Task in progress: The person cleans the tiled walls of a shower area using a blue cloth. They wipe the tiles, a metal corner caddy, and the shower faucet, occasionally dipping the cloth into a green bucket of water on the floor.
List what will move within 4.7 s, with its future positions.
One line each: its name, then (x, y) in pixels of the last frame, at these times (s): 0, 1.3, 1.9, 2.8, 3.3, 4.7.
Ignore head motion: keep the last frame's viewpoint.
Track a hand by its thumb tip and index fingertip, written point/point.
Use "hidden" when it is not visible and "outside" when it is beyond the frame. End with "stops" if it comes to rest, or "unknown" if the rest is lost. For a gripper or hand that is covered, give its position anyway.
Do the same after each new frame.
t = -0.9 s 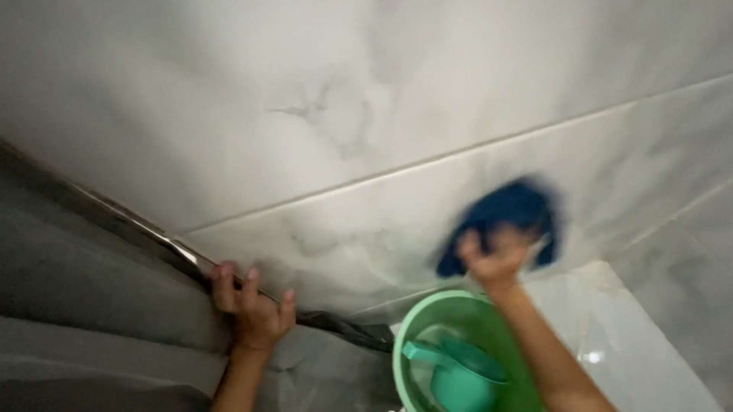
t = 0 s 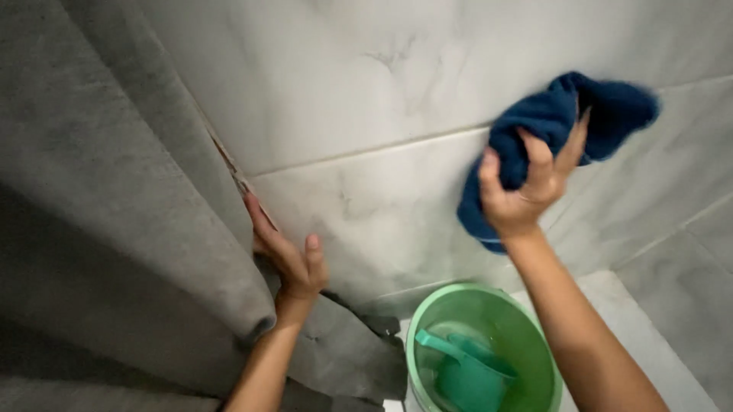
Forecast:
blue cloth: (544, 143) (356, 265) (509, 239) (637, 239) (415, 242) (319, 252)
green bucket with dipper: (483, 353) (483, 353) (483, 353) (572, 342) (580, 311) (580, 311)
gray shower curtain: (126, 229) (110, 329) (121, 340) (168, 335) (168, 335) outside
left hand: (320, 238)/(249, 194) (265, 280)/(219, 251) (317, 321)/(271, 300) (488, 356)/(493, 368) (292, 306)/(295, 292) (213, 302)/(232, 294)
right hand: (479, 149)/(513, 125) (347, 276)/(328, 290) (500, 262)/(492, 264) (681, 226)/(699, 201) (425, 242)/(447, 234) (356, 235)/(343, 232)

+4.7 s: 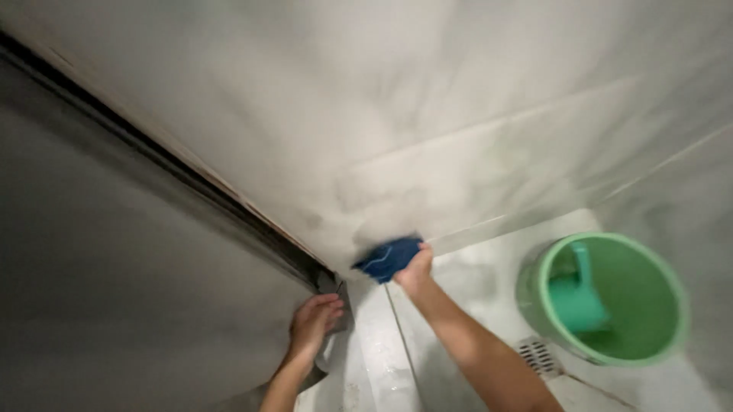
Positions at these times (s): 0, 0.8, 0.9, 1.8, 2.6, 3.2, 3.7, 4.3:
blue cloth: (388, 257) (561, 165) (566, 162) outside outside (35, 370) (39, 321) (36, 288)
gray shower curtain: (149, 263) (287, 138) (287, 138) (287, 138) (287, 138) (287, 138) hidden hidden
left hand: (327, 307)/(337, 299) (533, 169)/(529, 173) (542, 158)/(525, 159) outside outside outside outside/(21, 327) (14, 284)/(22, 280)
right hand: (421, 243)/(408, 239) (589, 127)/(572, 134) (591, 124)/(579, 130) outside outside (35, 323)/(34, 321) (6, 284)/(5, 296) (12, 257)/(21, 266)

